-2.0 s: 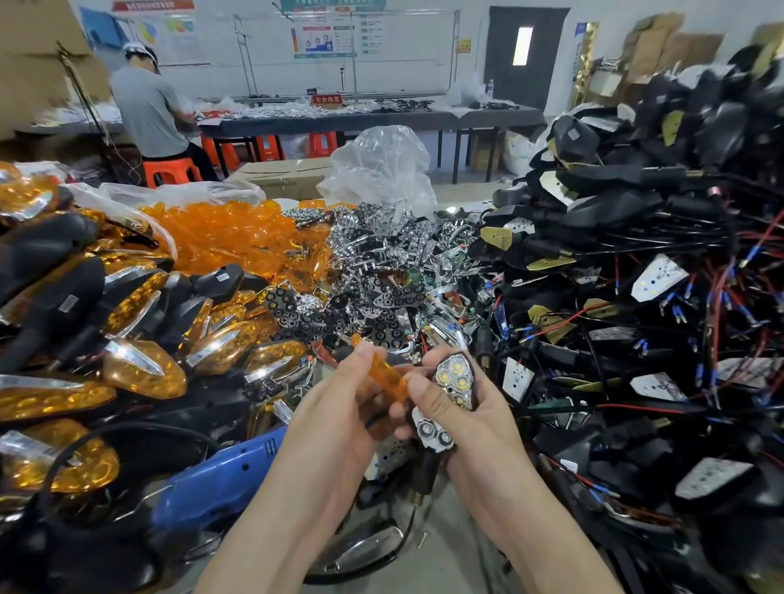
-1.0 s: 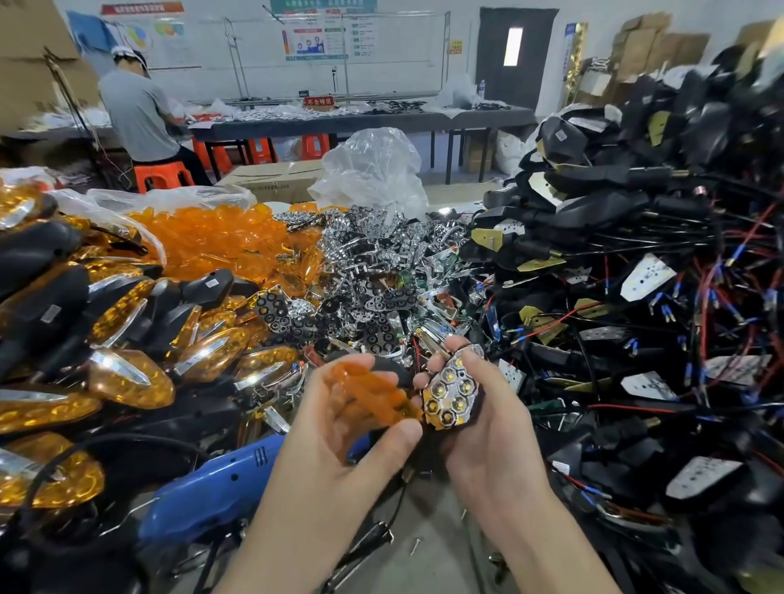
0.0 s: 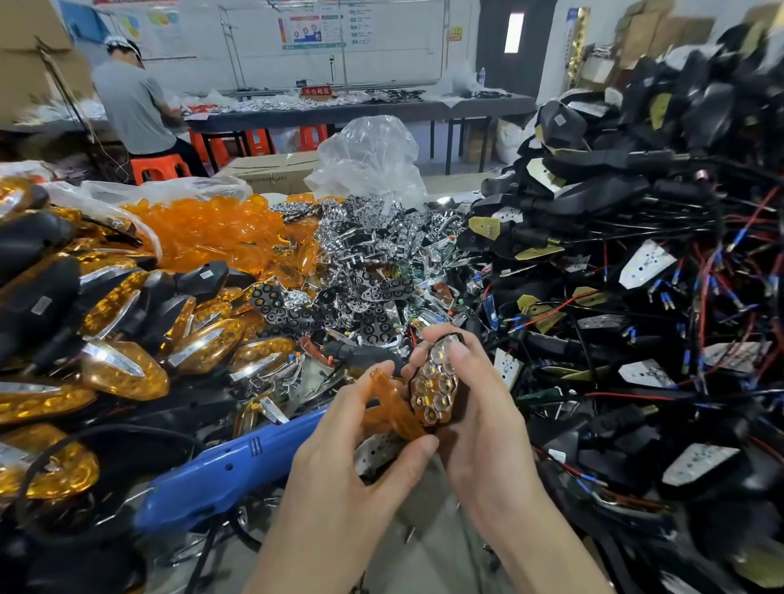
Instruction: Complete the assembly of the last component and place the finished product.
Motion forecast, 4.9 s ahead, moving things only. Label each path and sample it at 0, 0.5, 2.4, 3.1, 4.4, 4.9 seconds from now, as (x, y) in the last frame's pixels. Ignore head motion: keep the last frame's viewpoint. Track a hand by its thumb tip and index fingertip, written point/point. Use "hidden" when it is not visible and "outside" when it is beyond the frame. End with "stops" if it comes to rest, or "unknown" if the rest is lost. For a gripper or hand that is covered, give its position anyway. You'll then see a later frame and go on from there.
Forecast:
black turn signal housing with reflector and cable: (439, 385) (437, 391) (454, 403) (453, 427) (449, 417) (446, 428)
amber lens cover: (391, 407) (415, 393) (439, 392) (445, 415) (434, 406) (433, 419)
left hand: (444, 465)/(404, 368) (446, 451)/(417, 358) (460, 427)/(430, 348) (476, 463)/(451, 378) (475, 464)/(408, 415) (479, 467)/(416, 415)
right hand: (442, 351)/(418, 344) (443, 346)/(398, 350) (479, 337)/(456, 373) (463, 347)/(457, 388) (459, 335)/(453, 373) (461, 340)/(462, 386)

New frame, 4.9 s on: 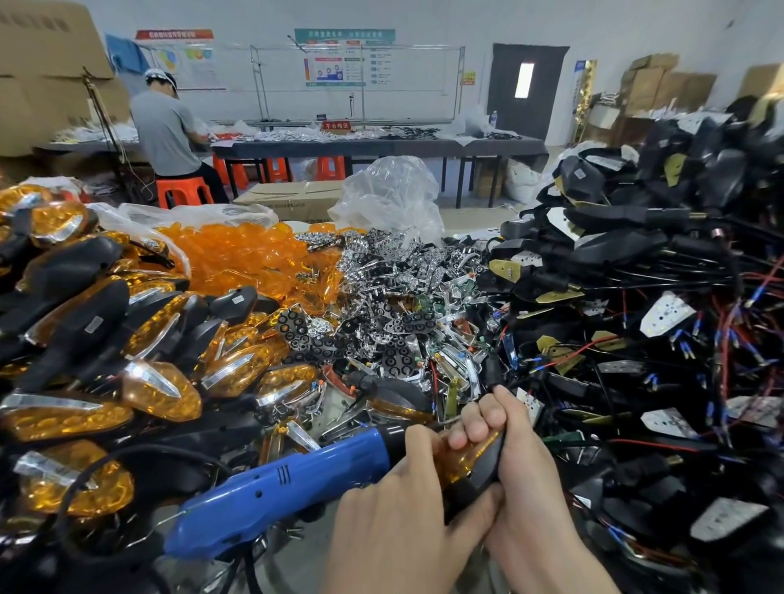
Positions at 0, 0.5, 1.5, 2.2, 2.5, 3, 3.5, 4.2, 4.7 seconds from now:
black turn signal housing with reflector and cable: (475, 465) (477, 468) (483, 447) (473, 441) (466, 440) (457, 440) (489, 438) (483, 444) (471, 444)
amber lens cover: (463, 456) (467, 457) (481, 441) (470, 436) (465, 436) (455, 437) (487, 433) (480, 439) (469, 440)
chrome trim strip with green circuit board: hidden hidden hidden (401, 371) (441, 393) (429, 407) (411, 429) (422, 407) (450, 415)
left hand: (513, 507)/(447, 451) (497, 496)/(433, 497) (340, 370)/(371, 353) (380, 377)/(396, 361) (432, 412)/(444, 398) (427, 430)/(434, 401) (408, 407)/(424, 396) (428, 415)/(435, 401) (448, 434)/(458, 397)
right hand: (487, 378)/(492, 425) (488, 383)/(491, 428) (476, 401)/(476, 387) (459, 389)/(459, 386) (453, 392)/(458, 386) (434, 394)/(435, 388) (511, 367)/(484, 390) (500, 370)/(471, 391) (484, 371)/(462, 399)

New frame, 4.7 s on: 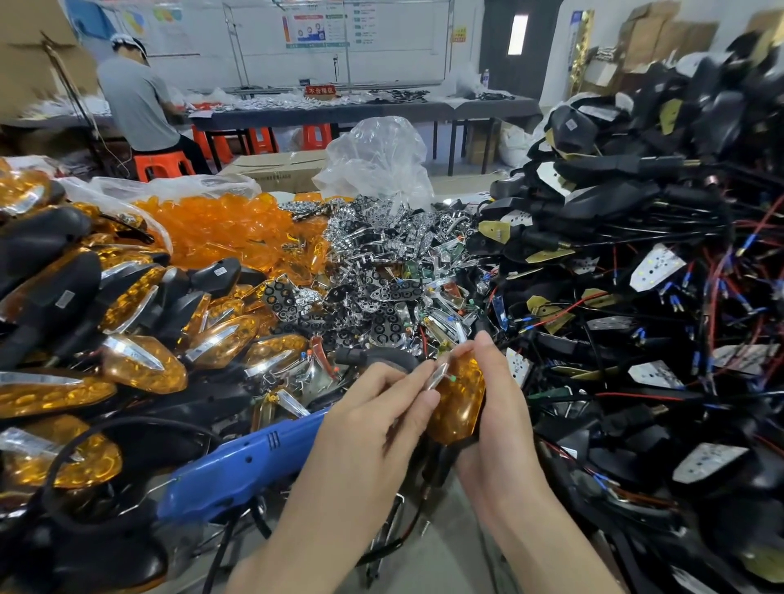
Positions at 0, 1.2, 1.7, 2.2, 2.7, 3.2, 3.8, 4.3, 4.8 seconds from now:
black turn signal housing with reflector and cable: (458, 403) (454, 403) (458, 404) (473, 408) (472, 413) (463, 410) (464, 415) (448, 408) (462, 421)
amber lens cover: (456, 399) (452, 401) (457, 400) (472, 399) (470, 401) (459, 392) (461, 396) (438, 390) (455, 402)
chrome trim strip with green circuit board: (436, 375) (439, 375) (445, 382) (454, 396) (456, 398) (445, 390) (447, 394) (425, 385) (437, 398)
left hand: (434, 394)/(444, 357) (435, 390)/(454, 362) (447, 395)/(453, 360) (456, 418)/(468, 387) (465, 445)/(464, 400) (465, 459)/(435, 395) (464, 458)/(441, 395) (476, 441)/(420, 415) (492, 466)/(419, 436)
right hand: (470, 329)/(449, 359) (470, 337)/(446, 364) (465, 332)/(442, 359) (492, 328)/(474, 356) (487, 332)/(474, 357) (488, 333)/(464, 352) (490, 337)/(466, 356) (471, 334)/(448, 346) (468, 335)/(469, 370)

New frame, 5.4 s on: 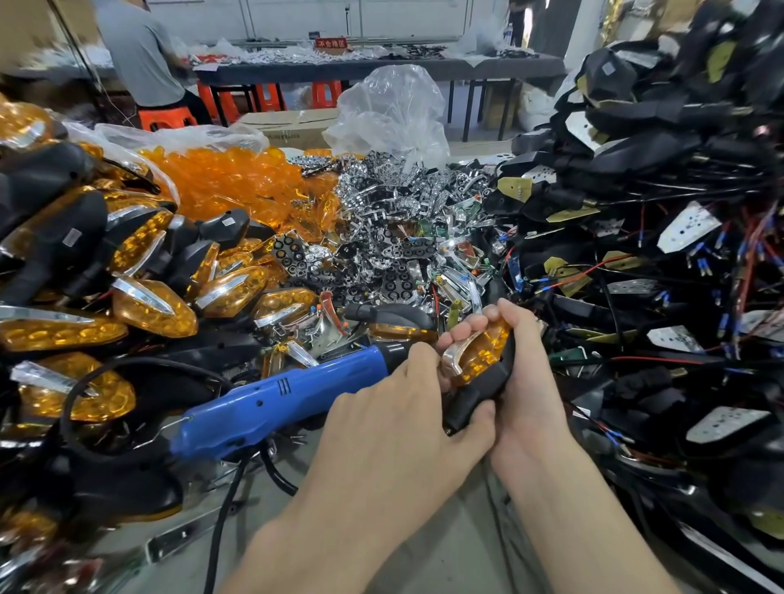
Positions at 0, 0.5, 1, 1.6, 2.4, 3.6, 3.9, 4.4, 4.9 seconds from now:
black turn signal housing with reflector and cable: (481, 370) (470, 377) (476, 349) (500, 343) (548, 347) (492, 348) (488, 345) (475, 346) (468, 360)
amber lens cover: (478, 353) (463, 361) (453, 342) hidden hidden hidden hidden hidden hidden
left hand: (504, 410)/(442, 390) (485, 412)/(419, 406) (499, 392)/(430, 397) (343, 287)/(347, 313) (404, 430)/(411, 414) (447, 337)/(449, 354) (468, 325)/(472, 338) (464, 332)/(472, 331) (322, 414)/(337, 429)
right hand: (493, 297)/(491, 324) (473, 302)/(477, 331) (494, 276)/(465, 308) (493, 295)/(493, 309) (570, 285)/(537, 288) (521, 286)/(481, 302) (506, 278)/(471, 305) (492, 297)/(450, 313) (483, 303)/(446, 324)

